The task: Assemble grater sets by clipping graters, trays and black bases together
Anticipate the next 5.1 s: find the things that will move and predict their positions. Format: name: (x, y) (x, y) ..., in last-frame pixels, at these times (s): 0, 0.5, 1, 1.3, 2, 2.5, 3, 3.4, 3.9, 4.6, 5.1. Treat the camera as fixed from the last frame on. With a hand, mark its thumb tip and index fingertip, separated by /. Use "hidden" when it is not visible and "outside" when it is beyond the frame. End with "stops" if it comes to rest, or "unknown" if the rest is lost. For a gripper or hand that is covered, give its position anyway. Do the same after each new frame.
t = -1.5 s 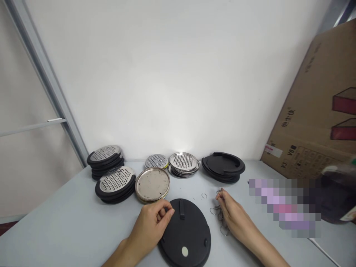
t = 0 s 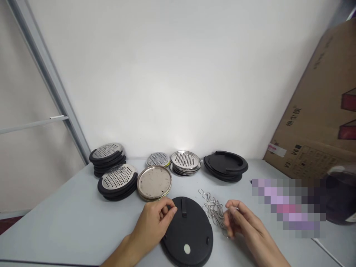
small metal hook clip: hidden (214, 195) (194, 182) (191, 189) (196, 193) (196, 192) (203, 180) (200, 183) (201, 182) (193, 191) (193, 192)
left hand: (175, 208)/(175, 212) (176, 210)/(177, 209) (177, 222)/(182, 204) (185, 197)/(185, 191) (196, 190)/(195, 199) (195, 188)/(196, 201) (198, 202)/(200, 203) (197, 204)/(202, 199) (197, 203)/(204, 198) (191, 190)/(192, 190) (190, 193)/(192, 196)
right hand: (230, 205)/(225, 210) (217, 189)/(213, 194) (193, 174)/(194, 181) (193, 182)/(194, 188) (200, 194)/(193, 197) (201, 196)/(194, 200) (209, 186)/(203, 181) (206, 189)/(199, 183) (207, 187)/(200, 183) (199, 192)/(193, 195) (197, 194)/(192, 202)

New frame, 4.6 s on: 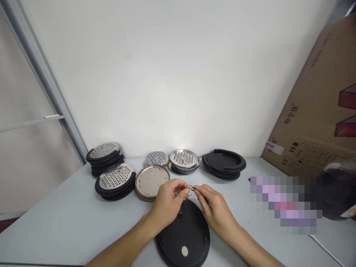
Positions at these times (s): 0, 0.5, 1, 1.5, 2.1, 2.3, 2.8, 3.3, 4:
small metal hook clip: (191, 190) (191, 191) (193, 191) (193, 192) (192, 192) (188, 191) (187, 196) (191, 195) (181, 192)
left hand: (189, 189)/(190, 189) (188, 192)/(190, 195) (187, 194)/(191, 196) (188, 193)/(190, 197) (187, 191)/(193, 192) (184, 187)/(188, 188) (188, 189)/(188, 195) (190, 192)/(190, 198) (180, 189)/(181, 194)
right hand: (197, 191)/(191, 194) (195, 193)/(191, 200) (195, 193)/(191, 203) (195, 194)/(191, 205) (194, 195)/(195, 208) (192, 193)/(193, 204) (190, 198)/(191, 200) (189, 205)/(186, 185) (186, 191)/(182, 194)

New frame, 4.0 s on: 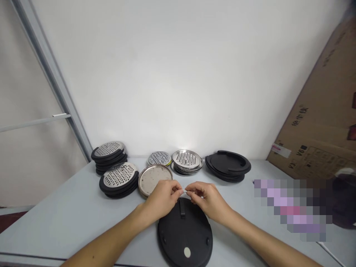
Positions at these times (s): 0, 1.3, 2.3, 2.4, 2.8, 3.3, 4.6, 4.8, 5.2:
small metal hook clip: (184, 192) (182, 200) (182, 201) (182, 201) (182, 202) (183, 201) (181, 195) stops
left hand: (183, 189)/(184, 194) (177, 200)/(181, 204) (177, 199)/(181, 205) (177, 199)/(181, 206) (178, 201)/(182, 209) (178, 201)/(181, 209) (175, 194)/(179, 197) stops
right hand: (189, 191)/(185, 194) (189, 203)/(184, 207) (191, 205)/(188, 211) (191, 205)/(188, 211) (191, 206)/(187, 212) (191, 206)/(187, 213) (188, 197)/(182, 199) stops

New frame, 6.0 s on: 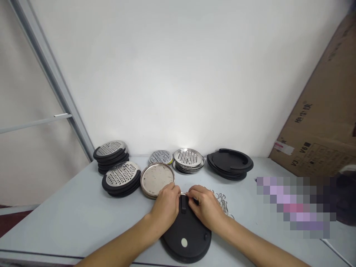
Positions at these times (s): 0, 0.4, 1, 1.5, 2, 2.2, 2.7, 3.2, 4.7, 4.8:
left hand: (177, 193)/(181, 199) (178, 191)/(184, 196) (178, 193)/(182, 199) (178, 194)/(182, 203) (180, 195)/(182, 204) (180, 195)/(182, 203) (181, 194)/(183, 202) (176, 204)/(186, 196) (180, 198)/(189, 198) (180, 196)/(189, 198)
right hand: (192, 198)/(188, 203) (193, 197)/(189, 199) (192, 198)/(187, 201) (192, 199)/(188, 205) (193, 200)/(191, 206) (192, 200)/(190, 206) (191, 199)/(190, 205) (191, 199)/(189, 205) (196, 193)/(189, 193) (194, 190)/(189, 190)

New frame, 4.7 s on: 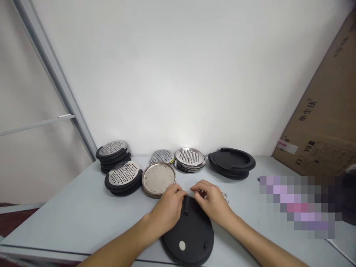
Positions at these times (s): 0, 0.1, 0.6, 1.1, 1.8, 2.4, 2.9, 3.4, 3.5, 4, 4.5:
black base with perforated metal grater: (187, 230) (186, 231) (189, 233) (190, 232) (191, 231) (190, 221) (188, 208) (180, 220) (181, 219) (187, 213) (187, 195)
small metal hook clip: (189, 194) (189, 192) (189, 189) (190, 188) (188, 186) (186, 182) (170, 167) (177, 173) (174, 176) hidden hidden
left hand: (181, 197)/(190, 197) (181, 195)/(190, 197) (189, 193)/(195, 194) (190, 190)/(193, 195) (190, 188)/(193, 192) (187, 179)/(190, 184) (170, 165)/(175, 166) (177, 169)/(184, 169) (173, 169)/(184, 168) (171, 168)/(188, 174) (176, 187)/(179, 183)
right hand: (197, 192)/(190, 192) (195, 189)/(190, 189) (189, 182)/(187, 182) (192, 180)/(189, 176) (188, 177)/(186, 173) (192, 170)/(185, 169) (184, 189)/(176, 198) (197, 212)/(195, 219) (196, 211)/(195, 217) (198, 198)/(196, 206) (198, 180)/(193, 189)

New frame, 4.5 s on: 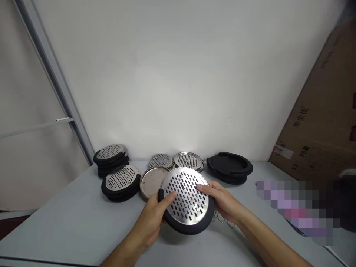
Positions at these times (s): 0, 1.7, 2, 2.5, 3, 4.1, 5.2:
black base with perforated metal grater: (186, 200) hidden (121, 173) stops
round shiny metal tray: (156, 183) (156, 183) (156, 183) (156, 183) (156, 183) (158, 181) (187, 231)
right hand: (197, 185)/(192, 194) (188, 191)/(185, 201) (190, 188)/(188, 199) (189, 190)/(188, 199) (190, 186)/(192, 194) (187, 190)/(191, 201) (194, 186)/(198, 201)

